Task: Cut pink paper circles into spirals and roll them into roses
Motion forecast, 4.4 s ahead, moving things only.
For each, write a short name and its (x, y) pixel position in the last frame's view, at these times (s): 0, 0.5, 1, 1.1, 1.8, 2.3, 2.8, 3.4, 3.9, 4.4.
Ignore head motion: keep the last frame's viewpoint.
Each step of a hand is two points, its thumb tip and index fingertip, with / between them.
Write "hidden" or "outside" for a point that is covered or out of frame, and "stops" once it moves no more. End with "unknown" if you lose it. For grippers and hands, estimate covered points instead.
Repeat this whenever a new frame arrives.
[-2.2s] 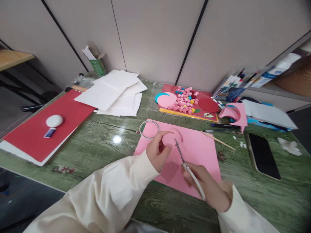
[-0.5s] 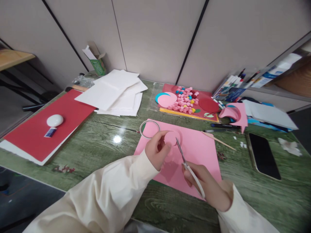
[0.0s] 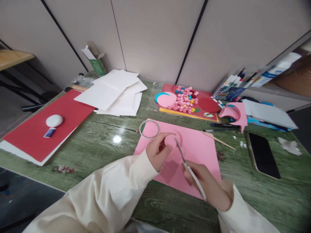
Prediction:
left hand: (173, 146)/(175, 135) (169, 144)/(172, 134) (168, 142)/(171, 132) (169, 143)/(172, 133) (167, 143)/(171, 132) (169, 142)/(169, 132) (170, 145)/(173, 135) (167, 141)/(169, 132) (173, 143)/(171, 133) (172, 144)/(172, 133)

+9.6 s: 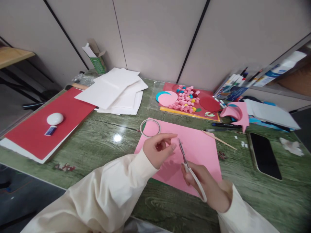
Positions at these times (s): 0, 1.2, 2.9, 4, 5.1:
pink paper spiral: (174, 143) (170, 146) (169, 137) (179, 145) (183, 151)
white-handled scissors: (187, 167) (188, 169) hidden (216, 139) (216, 139)
left hand: (175, 145)/(175, 136) (168, 145)/(177, 139) (166, 133)/(165, 128) (174, 143)/(170, 138) (180, 156)/(174, 141)
right hand: (185, 172)/(189, 181) (186, 177)/(194, 185) unknown

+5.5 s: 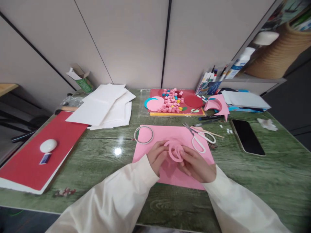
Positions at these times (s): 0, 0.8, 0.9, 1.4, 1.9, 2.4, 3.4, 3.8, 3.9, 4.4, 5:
pink paper spiral: (175, 151) (177, 152) (176, 151) (169, 147) (175, 145) (177, 147) (181, 153) stops
left hand: (168, 152)/(174, 150) (177, 164)/(171, 140) (175, 160)/(169, 141) (167, 149)/(168, 143) (160, 142)/(163, 145) (162, 143)/(162, 140) (175, 170)/(179, 155) (174, 168)/(174, 154) (175, 172)/(174, 154) (171, 172)/(174, 158) (182, 181)/(176, 160)
right hand: (180, 151)/(178, 155) (179, 151)/(176, 142) (179, 151)/(176, 142) (184, 150)/(181, 140) (185, 143)/(180, 141) (185, 144)/(181, 139) (191, 141)/(187, 131) (191, 140)/(188, 131) (191, 140)/(188, 131) (192, 143)/(186, 137) (188, 145)/(182, 141)

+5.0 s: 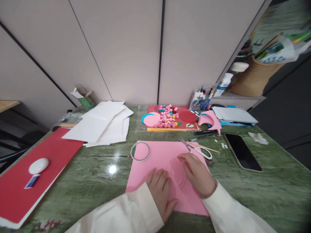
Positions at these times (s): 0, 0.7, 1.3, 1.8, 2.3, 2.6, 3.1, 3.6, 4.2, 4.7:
white tape roll: (140, 151) (140, 151) (140, 151) (156, 153) (156, 157) (154, 156) stops
left hand: (180, 205)/(173, 179) (185, 212)/(175, 179) (154, 170)/(154, 160) (156, 165)/(159, 161) (158, 173)/(163, 166) (158, 172)/(162, 164) stops
right hand: (185, 162)/(178, 158) (169, 155)/(167, 146) (174, 151)/(174, 140) (173, 158)/(170, 149) (174, 168)/(166, 156) (173, 167)/(166, 162) (172, 168)/(166, 157) (170, 169)/(168, 167) (171, 168)/(166, 160) (172, 167)/(164, 160)

